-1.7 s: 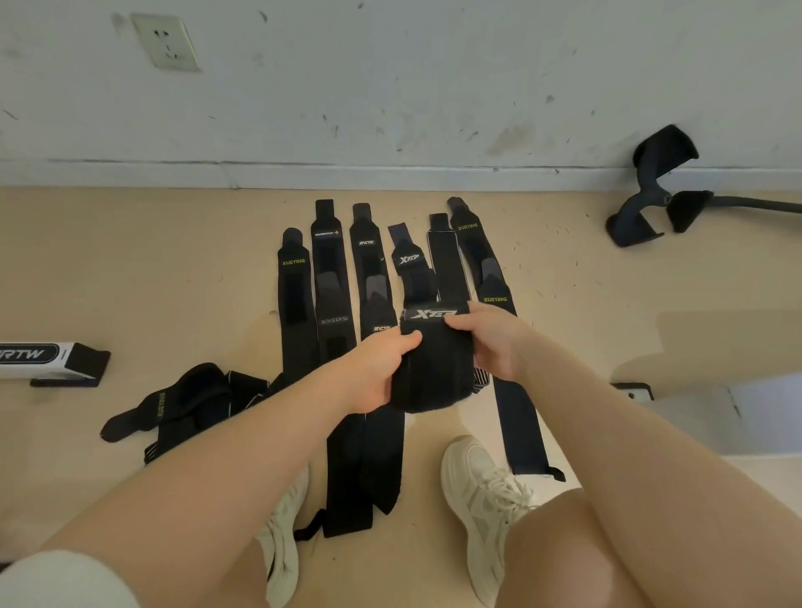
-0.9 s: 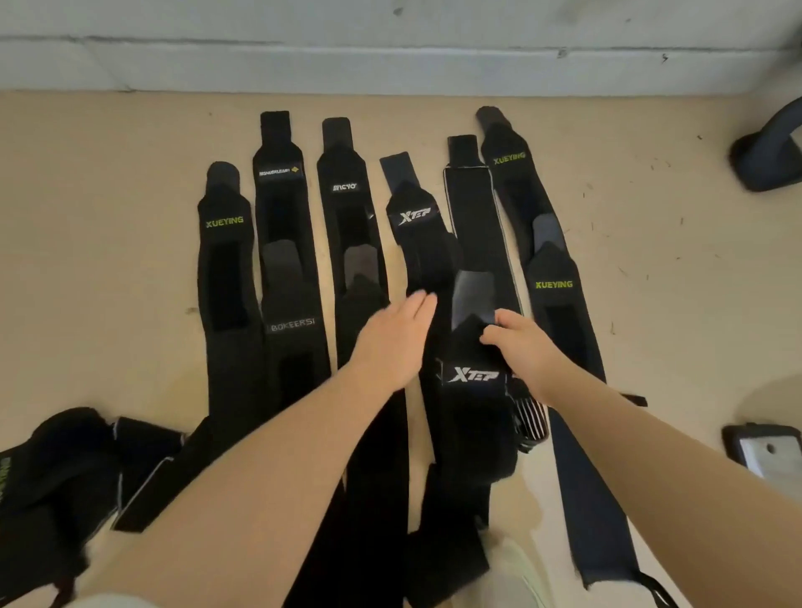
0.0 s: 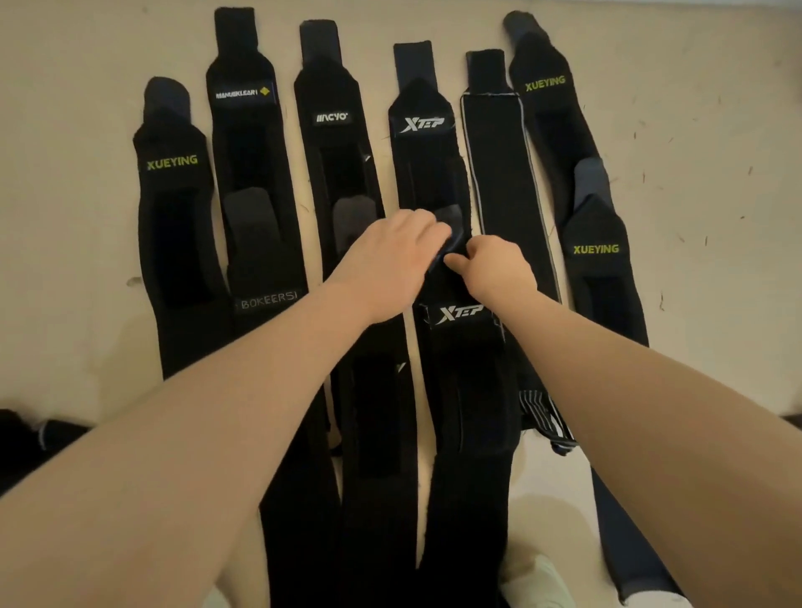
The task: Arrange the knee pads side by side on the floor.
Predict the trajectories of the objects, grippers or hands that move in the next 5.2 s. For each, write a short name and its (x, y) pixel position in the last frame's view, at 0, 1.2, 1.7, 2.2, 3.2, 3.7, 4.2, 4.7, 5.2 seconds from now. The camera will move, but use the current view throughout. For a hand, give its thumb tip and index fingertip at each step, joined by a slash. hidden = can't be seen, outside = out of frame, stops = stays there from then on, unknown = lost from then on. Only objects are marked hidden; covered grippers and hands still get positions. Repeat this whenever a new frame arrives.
black XTEP knee wrap: (470, 407) (475, 436) (464, 384) stops
black knee wrap with white edging: (56, 436) (56, 436) (56, 436) (103, 467) hidden hidden outside outside (750, 421)
left hand: (415, 259)/(443, 220) (466, 397)/(446, 314) (233, 426)/(228, 354) (121, 506)/(110, 488) unknown
right hand: (447, 252)/(462, 265) (494, 451)/(486, 399) (366, 427)/(358, 406) (243, 495)/(186, 462) unknown

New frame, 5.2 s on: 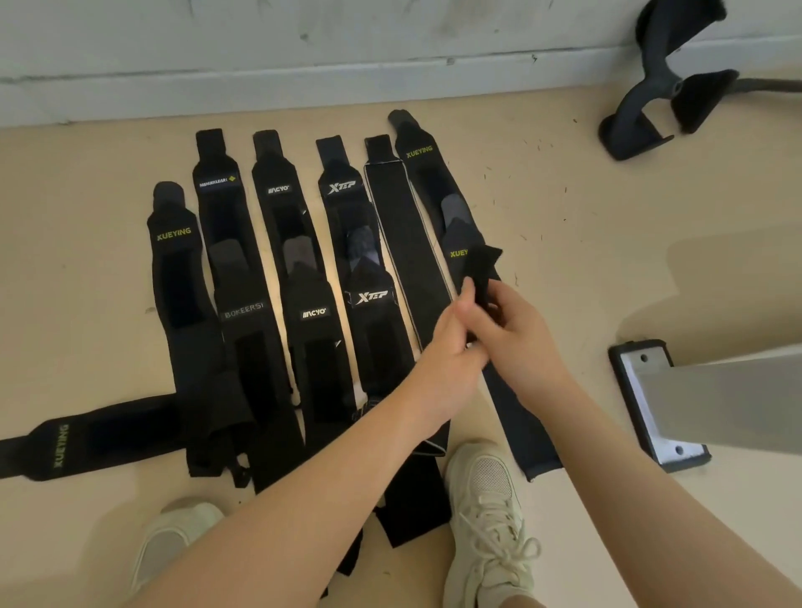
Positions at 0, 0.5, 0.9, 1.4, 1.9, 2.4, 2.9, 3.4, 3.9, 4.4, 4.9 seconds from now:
black knee wrap with white edging: (474, 307) (464, 362) (482, 363) (450, 354) (454, 372) (449, 346) (457, 346) (440, 312) stops
black XUEYING knee wrap: (125, 430) (125, 430) (125, 430) (125, 430) (125, 430) (125, 430) (125, 430) (125, 430) (117, 439) (86, 352) (178, 451)
left hand: (492, 329)/(475, 274) (443, 306)/(441, 292) (462, 316)/(476, 311) (421, 331)/(406, 292) (440, 356)/(432, 322) (444, 353)/(441, 319) (455, 375)/(442, 312) (192, 386)/(184, 356) (163, 436)/(148, 392) outside/(41, 296) (76, 386)/(137, 363)
right hand: (463, 297)/(456, 296) (458, 270)/(453, 279) (463, 261)/(450, 284) (431, 292)/(421, 257) (449, 304)/(439, 280) (465, 364)/(458, 369) (484, 395)/(481, 412) (297, 383)/(291, 373) (226, 429)/(212, 394) (198, 385)/(191, 348) (186, 359)/(200, 403)

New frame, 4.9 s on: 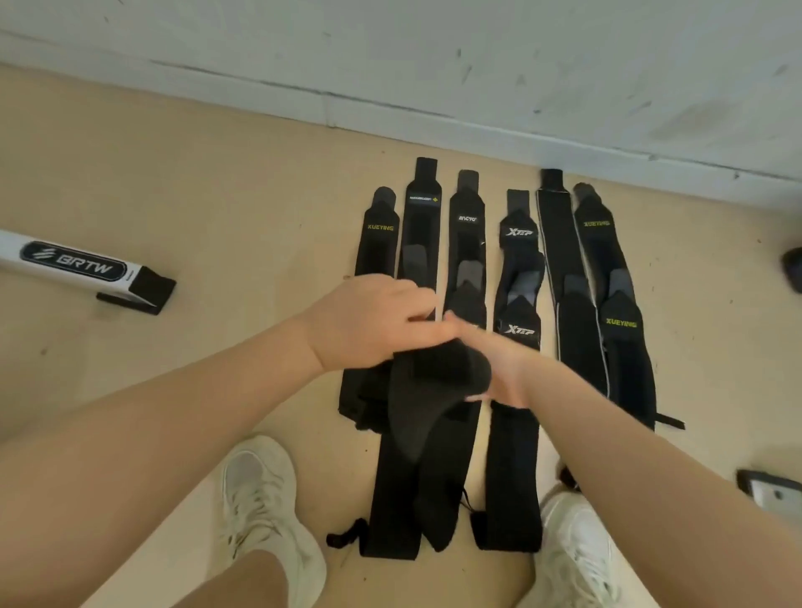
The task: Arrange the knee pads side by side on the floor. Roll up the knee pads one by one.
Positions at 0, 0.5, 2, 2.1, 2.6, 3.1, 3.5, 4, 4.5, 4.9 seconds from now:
black XUEYING knee wrap: (432, 382) (407, 372) (354, 394) (356, 397) (362, 378) (344, 360) stops
pair of dark XUEYING knee wraps: (627, 357) (627, 357) (627, 357) (627, 357) (627, 357) (627, 357) (627, 357) (617, 374) (621, 370) (641, 361)
left hand: (411, 315)/(453, 315) (379, 324)/(391, 254) (363, 351)/(373, 312) (362, 352)/(383, 309) (387, 318)/(394, 282) (548, 388)/(569, 359) (591, 404)/(619, 375) (577, 403)/(600, 380) (604, 388)/(620, 360) (587, 365)/(616, 341)
right hand: (439, 323)/(426, 358) (404, 340)/(399, 323) (381, 323)/(374, 293) (385, 325)/(373, 294) (435, 332)/(422, 305) (612, 401)/(611, 372) (636, 418)/(641, 391) (630, 393)/(632, 384) (599, 428)/(612, 383) (651, 456)/(639, 406)

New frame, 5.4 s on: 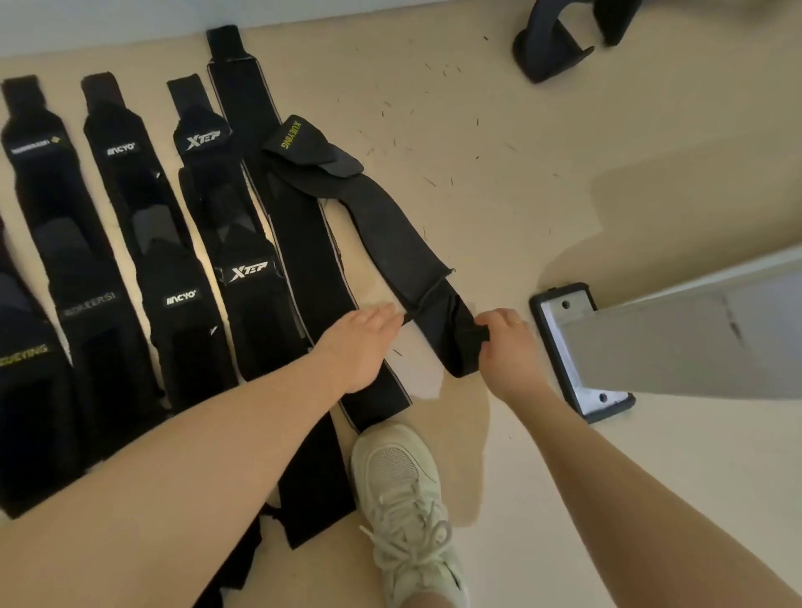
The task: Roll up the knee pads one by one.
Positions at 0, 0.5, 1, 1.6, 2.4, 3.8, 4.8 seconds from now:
pair of dark XUEYING knee wraps: (401, 251) (401, 253) (402, 254) (409, 273) (406, 273) (403, 267) (392, 270)
left hand: (372, 343)/(404, 299) (406, 332)/(426, 287) (441, 319)/(446, 303) (441, 410)/(435, 386) (426, 420)/(426, 408) (424, 344)/(419, 332) (405, 342)/(402, 334)
right hand: (490, 339)/(477, 311) (466, 360)/(455, 321) (438, 370)/(437, 361) (455, 402)/(447, 382) (462, 420)/(458, 402) (445, 362)/(444, 344) (448, 373)/(435, 355)

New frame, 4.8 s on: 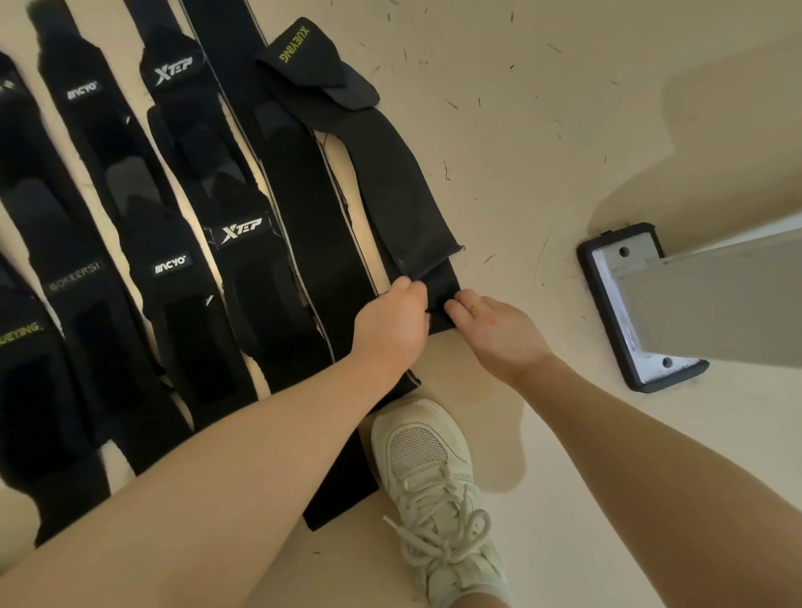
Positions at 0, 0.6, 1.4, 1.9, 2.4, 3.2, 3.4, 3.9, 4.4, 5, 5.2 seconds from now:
pair of dark XUEYING knee wraps: (407, 219) (396, 215) (396, 218) (388, 207) (382, 203) hidden hidden hidden hidden hidden hidden
left hand: (426, 305)/(422, 296) (395, 291)/(405, 276) (419, 306)/(409, 301) (397, 267)/(392, 253) (394, 272)/(385, 227) unknown
right hand: (477, 340)/(461, 318) (455, 303)/(434, 288) (445, 300)/(428, 280) (422, 267)/(423, 247) (428, 250)/(425, 230) unknown

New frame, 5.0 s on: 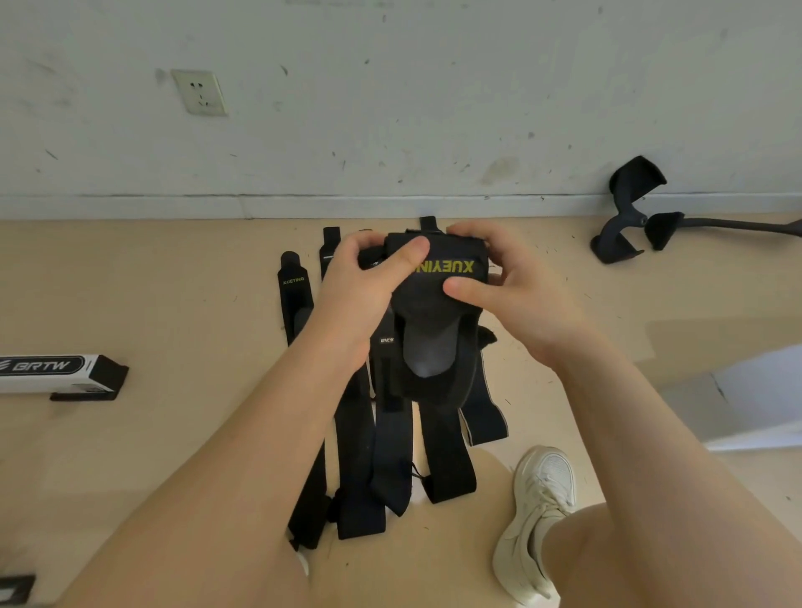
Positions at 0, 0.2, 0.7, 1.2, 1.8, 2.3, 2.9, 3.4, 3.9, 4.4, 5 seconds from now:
pair of dark XUEYING knee wraps: (435, 288) (442, 277) (461, 337) (435, 310) (427, 311) (416, 295) (441, 344) (438, 306) (451, 287) (446, 321) (383, 265)
left hand: (423, 240)/(390, 231) (433, 251)/(397, 216) (459, 330)/(450, 281) (433, 284)/(430, 288) (427, 282)/(418, 274) (422, 287)/(408, 255) (437, 329)/(437, 315) (434, 277)/(420, 239) (430, 284)/(396, 212) (454, 338)/(438, 262) (391, 270)/(356, 217)
right hand: (441, 283)/(448, 229) (466, 244)/(465, 226) (433, 283)/(441, 265) (452, 291)/(440, 272) (446, 295)/(454, 306) (436, 312)/(429, 331) (421, 360)/(399, 282) (445, 258)/(443, 247) (453, 266)/(448, 265) (422, 318)/(431, 291) (543, 269)/(539, 275)

